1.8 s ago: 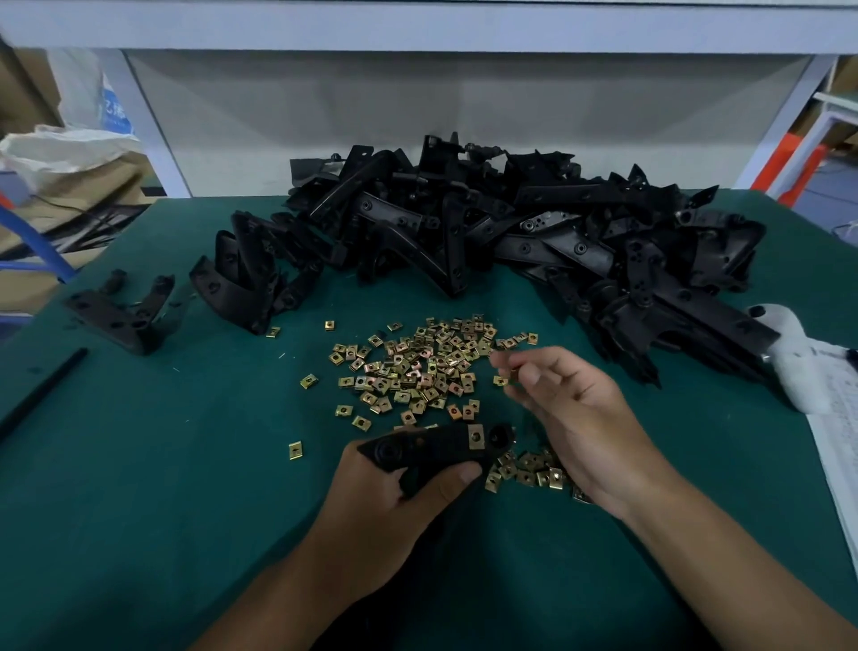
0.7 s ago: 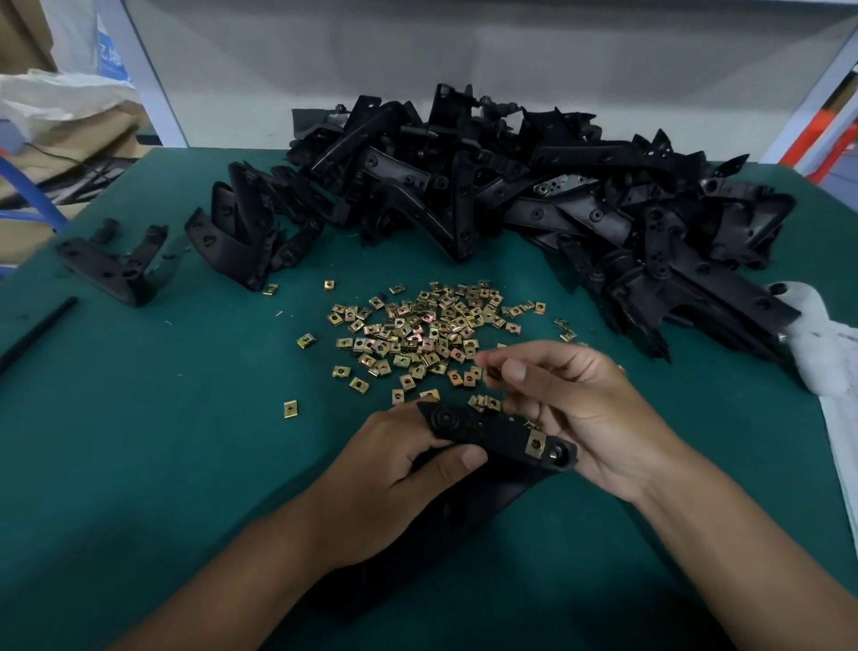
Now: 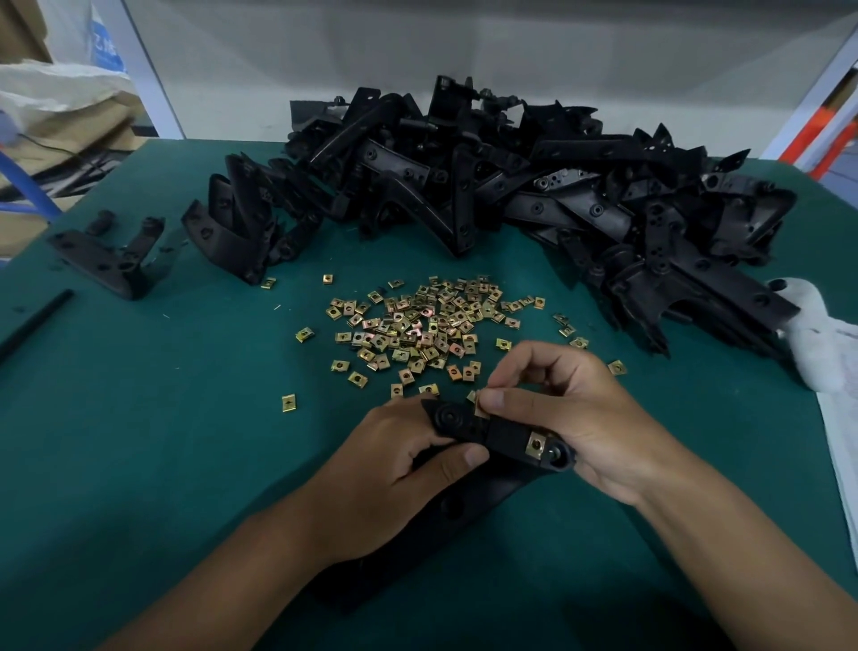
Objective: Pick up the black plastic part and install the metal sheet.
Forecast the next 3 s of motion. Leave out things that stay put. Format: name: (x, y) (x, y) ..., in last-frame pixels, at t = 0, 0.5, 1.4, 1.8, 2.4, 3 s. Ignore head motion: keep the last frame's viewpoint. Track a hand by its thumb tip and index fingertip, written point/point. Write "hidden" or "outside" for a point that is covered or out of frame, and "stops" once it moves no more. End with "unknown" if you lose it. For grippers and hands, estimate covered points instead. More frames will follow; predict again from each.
black plastic bracket: (453, 494) (452, 490) (434, 452) (434, 445) (434, 450) (463, 441)
brass metal clip: (480, 405) (473, 409) (440, 370) (436, 367) (430, 369) (459, 347)
left hand: (491, 434)/(493, 454) (480, 436)/(479, 392) (448, 393)/(442, 355) (443, 389)/(437, 350) (440, 378)/(445, 361) (498, 381)/(463, 321)
right hand: (483, 407)/(494, 391) (489, 376)/(481, 359) (471, 401)/(480, 354) (473, 397)/(481, 358) (468, 399)/(481, 355) (493, 381)/(513, 332)

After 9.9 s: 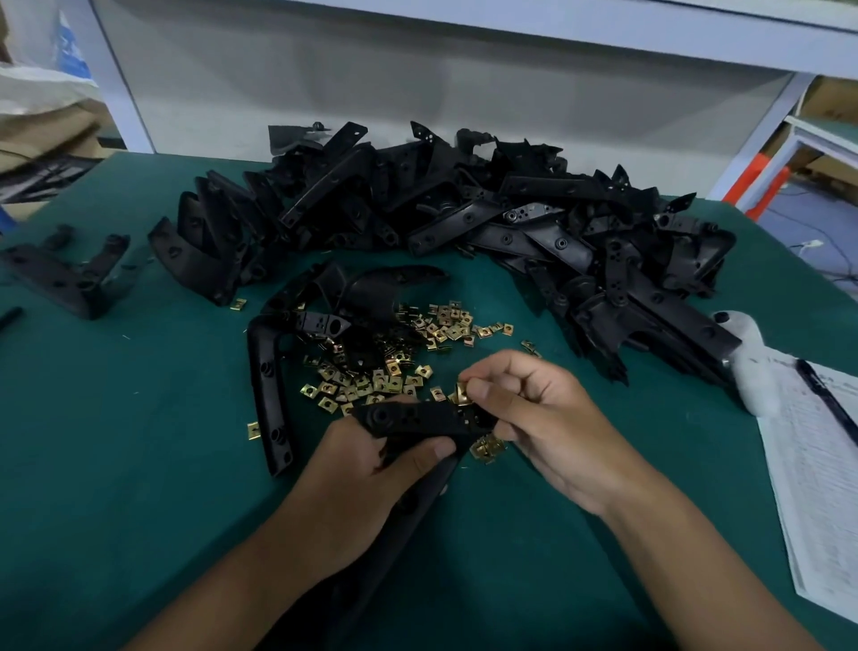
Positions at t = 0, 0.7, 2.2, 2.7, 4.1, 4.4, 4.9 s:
black plastic bracket: (409, 503) (411, 512) (403, 513) (412, 483) (444, 501) (442, 511) (442, 511)
brass metal clip: (463, 392) (469, 398) (467, 430) (455, 406) (498, 439) (509, 451) (512, 452)
brass metal clip: hidden hidden hidden hidden (480, 378) (470, 384) (462, 412)
left hand: (452, 434)/(459, 428) (452, 448)/(466, 435) (450, 450)/(460, 418) (446, 430)/(455, 400) (457, 446)/(483, 426) (465, 454)/(490, 440) (461, 452)/(485, 420)
right hand: (468, 386)/(460, 383) (470, 397)/(473, 395) (478, 385)/(458, 411) (503, 381)/(468, 354) (488, 384)/(469, 364) (482, 390)/(469, 377) (467, 414)/(457, 404)

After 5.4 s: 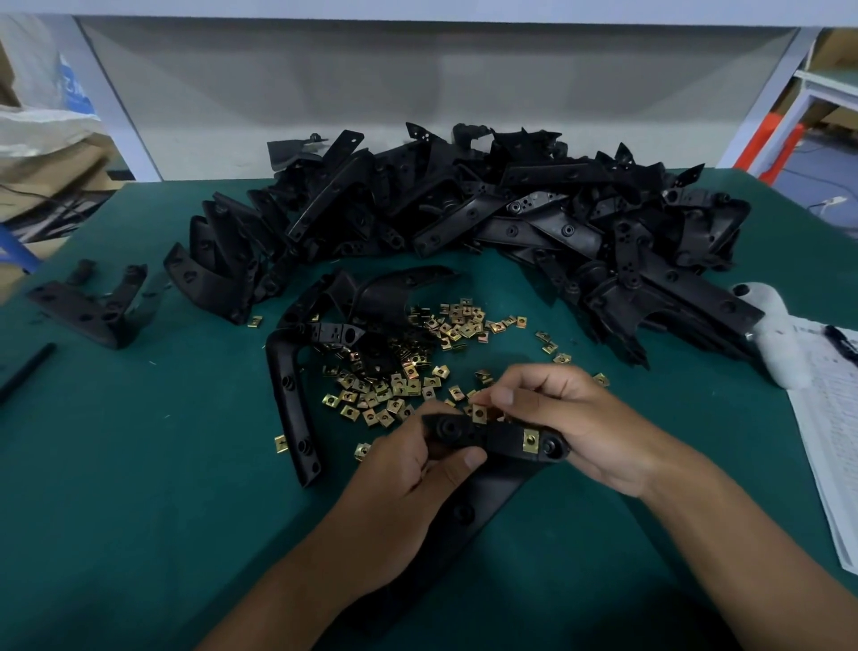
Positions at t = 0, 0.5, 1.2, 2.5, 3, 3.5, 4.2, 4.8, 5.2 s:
black plastic bracket: (466, 505) (462, 500) (446, 479) hidden hidden hidden hidden hidden hidden
black plastic bracket: (287, 384) (287, 384) (287, 384) (287, 384) (287, 384) (287, 384) (185, 434) (450, 555) (459, 534)
brass metal clip: (531, 440) (523, 432) (493, 386) hidden hidden hidden hidden hidden hidden
brass metal clip: (479, 413) (472, 413) (437, 394) hidden hidden hidden hidden hidden hidden
brass metal clip: hidden hidden hidden hidden hidden hidden (596, 379) (581, 407) (548, 402)
left hand: (480, 447)/(486, 435) (474, 441)/(469, 426) (455, 423)/(447, 395) outside (291, 423)/(228, 396) (286, 443)/(249, 359) (202, 422)/(213, 437) (487, 493)/(496, 454) (473, 472)/(482, 447)
right hand: (492, 389)/(483, 402) (484, 383)/(472, 405) (513, 408)/(500, 372) unknown

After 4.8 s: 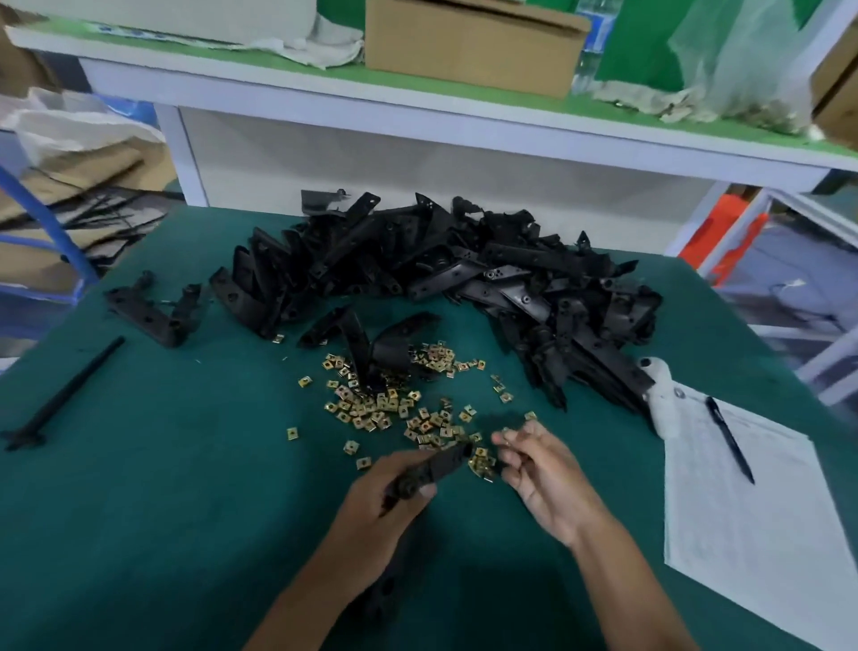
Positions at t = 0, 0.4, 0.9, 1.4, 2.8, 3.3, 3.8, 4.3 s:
brass metal clip: (507, 434) (484, 427) (479, 412) hidden (475, 421) (473, 424) (471, 427) (462, 431)
right hand: (504, 437)/(519, 440) (488, 423)/(475, 420) (480, 409)/(474, 409) (462, 445)/(464, 422) (464, 426)/(467, 426) (480, 426)/(475, 426) (476, 413)/(464, 434) (465, 427)/(458, 430)

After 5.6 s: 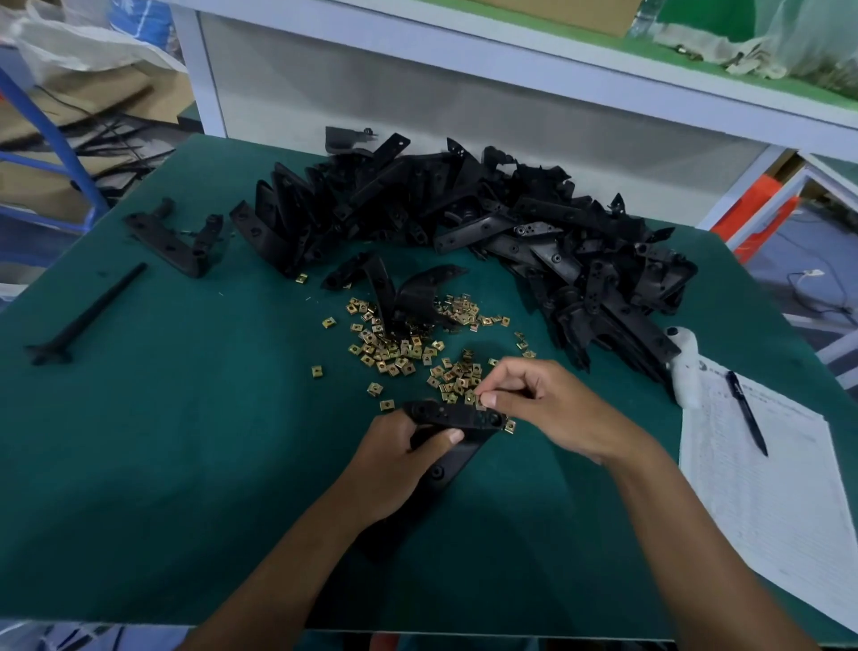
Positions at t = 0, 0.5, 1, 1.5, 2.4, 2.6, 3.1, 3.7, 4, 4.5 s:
brass metal clip: (480, 404) (480, 410) (474, 411) (473, 406) (477, 414) (484, 420) (487, 419) (490, 422) (489, 420) hidden
brass metal clip: hidden hidden hidden (511, 391) (486, 379) (458, 385) (448, 399) (452, 403) stops
right hand: (484, 397)/(478, 398) (487, 393)/(478, 405) (483, 394)/(474, 406) (511, 398)/(498, 366) (488, 382)/(477, 363) (462, 381)/(461, 376) (453, 390)/(448, 394) (452, 392)/(447, 393) (447, 393)/(444, 395) (452, 396)/(451, 411)

